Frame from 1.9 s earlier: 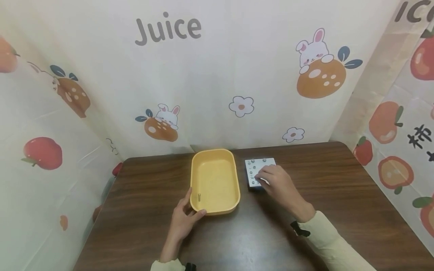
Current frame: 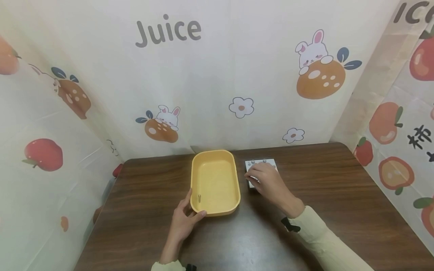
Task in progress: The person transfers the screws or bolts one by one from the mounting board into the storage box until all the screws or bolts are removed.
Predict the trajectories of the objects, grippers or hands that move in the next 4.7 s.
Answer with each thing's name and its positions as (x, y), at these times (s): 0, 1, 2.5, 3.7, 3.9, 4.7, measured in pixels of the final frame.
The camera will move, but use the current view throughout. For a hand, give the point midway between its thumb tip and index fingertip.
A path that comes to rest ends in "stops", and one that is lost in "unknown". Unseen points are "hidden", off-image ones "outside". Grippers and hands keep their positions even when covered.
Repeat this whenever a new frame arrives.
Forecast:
small metal screw: (246, 178) (236, 174) (221, 176) (214, 179) (212, 180) (205, 186)
right hand: (247, 179) (237, 176) (221, 176) (212, 178) (211, 178) (208, 185)

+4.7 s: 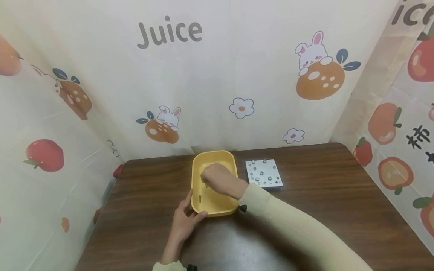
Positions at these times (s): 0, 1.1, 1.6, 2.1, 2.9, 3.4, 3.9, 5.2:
right hand: (208, 185) (204, 186) (203, 185) (203, 185) (201, 185) (202, 185) (206, 181) (241, 173)

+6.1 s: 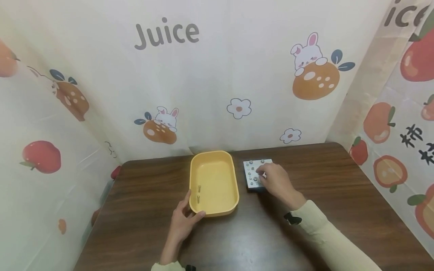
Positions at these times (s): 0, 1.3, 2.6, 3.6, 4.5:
small metal screw: hidden (262, 183) (263, 182) (262, 180) (253, 176)
right hand: (260, 176) (263, 184) (264, 184) (263, 183) (255, 176)

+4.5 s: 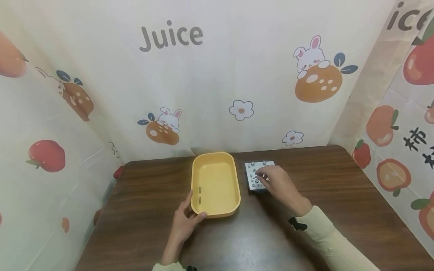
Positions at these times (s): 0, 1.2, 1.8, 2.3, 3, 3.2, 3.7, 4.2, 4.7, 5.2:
small metal screw: (255, 178) (245, 173) (239, 173) (236, 172) (228, 173) (226, 174) (221, 176) (218, 180) (214, 181) (210, 182)
right hand: (257, 178) (246, 173) (241, 172) (237, 172) (229, 172) (226, 173) (221, 175) (217, 179) (213, 179) (210, 181)

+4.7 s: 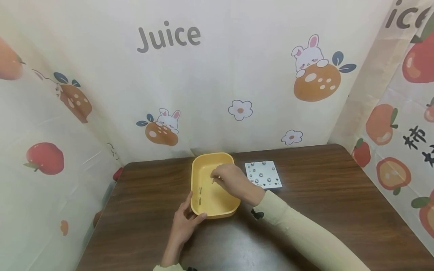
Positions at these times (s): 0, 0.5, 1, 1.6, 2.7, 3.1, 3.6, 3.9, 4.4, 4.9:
small metal screw: (213, 181) (210, 183) (206, 182) (204, 184) (204, 189) (203, 189) stops
right hand: (212, 180) (209, 181) (206, 179) (208, 180) (203, 181) (203, 183) (204, 185) (205, 181) (211, 178) (216, 178)

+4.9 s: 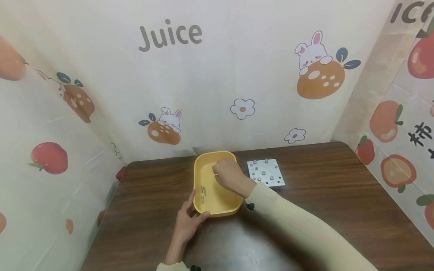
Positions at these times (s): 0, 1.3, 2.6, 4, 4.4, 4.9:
right hand: (219, 178) (227, 178) (245, 175) (260, 180) (260, 181) (257, 185)

